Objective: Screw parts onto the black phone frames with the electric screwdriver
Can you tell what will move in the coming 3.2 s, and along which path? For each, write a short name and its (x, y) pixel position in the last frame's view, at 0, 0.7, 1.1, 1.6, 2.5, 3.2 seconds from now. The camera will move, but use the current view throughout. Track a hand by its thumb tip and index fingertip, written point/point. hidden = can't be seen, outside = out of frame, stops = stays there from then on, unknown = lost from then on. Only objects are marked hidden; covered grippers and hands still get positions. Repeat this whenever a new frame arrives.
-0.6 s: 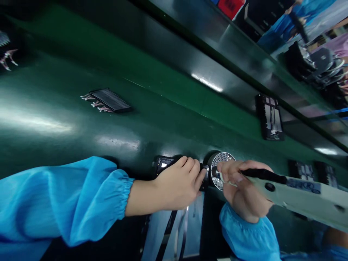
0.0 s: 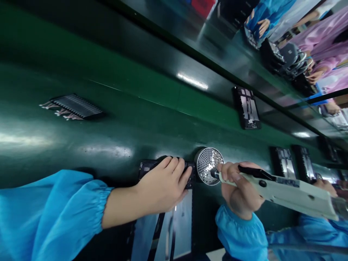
pale green electric screwdriver: (277, 191) (272, 186) (289, 222) (254, 211) (252, 212) (337, 185)
left hand: (189, 188)/(190, 166) (190, 189)/(190, 167) (189, 189)/(189, 167) (189, 189)/(188, 168) (189, 190)/(188, 168) (185, 189)/(189, 173)
right hand: (234, 174)/(243, 166) (229, 171)/(236, 165) (233, 191)/(245, 179) (211, 190)/(216, 179) (207, 188)/(213, 179) (296, 166)/(314, 154)

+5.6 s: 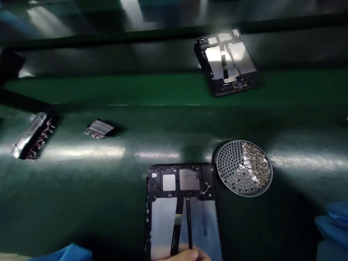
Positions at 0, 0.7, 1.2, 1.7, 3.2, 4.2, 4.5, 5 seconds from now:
black phone frame: hidden hidden (128, 53) (4, 38) stops
black phone frame: (228, 62) (228, 62) (228, 62) (206, 36) (169, 218) stops

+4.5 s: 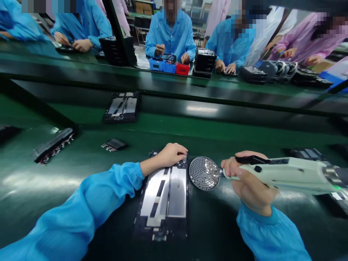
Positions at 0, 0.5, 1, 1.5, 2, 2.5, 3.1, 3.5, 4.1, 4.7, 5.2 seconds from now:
pale green electric screwdriver: (280, 174) (265, 165) (196, 151) (189, 154) (190, 156) (198, 156) (219, 168) (218, 167) (220, 168) (221, 169) (185, 166)
left hand: (184, 156)/(186, 157) (183, 173)/(186, 157) (183, 188)/(184, 172) (184, 188)/(185, 171) (185, 190)/(185, 171) (184, 188)/(184, 172) (181, 189)/(183, 174) (182, 189)/(183, 173) stops
right hand: (237, 169)/(241, 156) (234, 160)/(238, 150) (185, 155)/(183, 147) (183, 160)/(179, 148) (182, 161)/(180, 154) (189, 160)/(188, 148) (206, 170)/(205, 158) (205, 170)/(203, 159) (206, 171)/(204, 160) (205, 171)/(204, 160) (178, 170)/(174, 158)

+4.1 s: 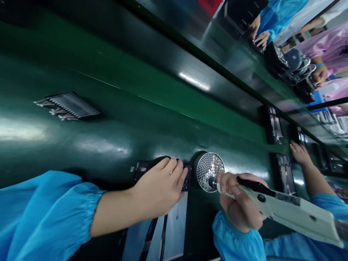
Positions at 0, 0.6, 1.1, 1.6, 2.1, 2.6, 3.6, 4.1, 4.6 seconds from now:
pale green electric screwdriver: (278, 205) (279, 206) (265, 223) (246, 220) (242, 224) (244, 220) (295, 193) (313, 182) outside
black phone frame: (157, 220) (157, 220) (157, 220) (157, 220) (157, 220) (157, 220) (157, 220) (157, 220) (159, 203)
left hand: (184, 190)/(186, 169) (184, 189)/(186, 168) (185, 192)/(185, 167) (185, 192)/(185, 171) (186, 191)/(185, 171) (187, 192)/(183, 173) (181, 194)/(184, 180) (180, 195)/(178, 185) (158, 250)/(166, 237)
right hand: (235, 189)/(245, 179) (234, 188)/(243, 177) (215, 197)/(224, 186) (205, 194)/(210, 183) (203, 195)/(209, 192) (202, 193)/(210, 186) unknown

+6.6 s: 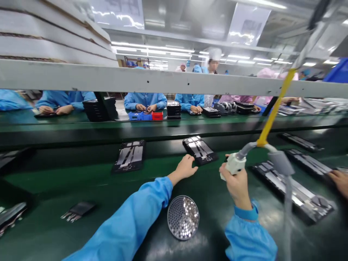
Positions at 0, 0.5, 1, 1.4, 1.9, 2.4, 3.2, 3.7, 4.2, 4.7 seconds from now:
pale green electric screwdriver: (234, 164) (227, 159) (236, 173) (188, 201) (184, 202) (183, 202) (200, 200) (198, 197) (163, 202) (156, 202)
black phone frame: (199, 150) (186, 146) outside outside stops
left hand: (198, 165)/(196, 160) (176, 156)/(182, 150) outside (101, 215)/(98, 206) (98, 211)/(92, 211) (94, 210)/(95, 209) (158, 209)/(160, 211) (161, 229)/(165, 215) (163, 253)/(163, 222) (163, 249)/(164, 222)
right hand: (219, 165)/(225, 159) (217, 158)/(218, 161) (218, 173)/(219, 167) (172, 208)/(174, 201) (169, 208)/(169, 202) (169, 209)/(168, 202) (183, 201)/(182, 193) (184, 201)/(182, 191) (156, 206)/(153, 197) (153, 208)/(148, 199)

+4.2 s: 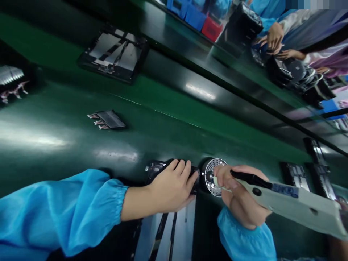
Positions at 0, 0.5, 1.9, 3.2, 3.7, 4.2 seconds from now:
pale green electric screwdriver: (277, 199) (259, 189) (279, 208) (289, 219) hidden hidden
left hand: (196, 196)/(196, 171) (197, 194)/(197, 171) (193, 192)/(196, 171) (193, 193)/(194, 169) (194, 196)/(193, 172) (191, 193)/(187, 178)
right hand: (231, 178)/(239, 171) (224, 177)/(227, 167) (240, 190)/(244, 183) (292, 150)/(311, 159) unknown

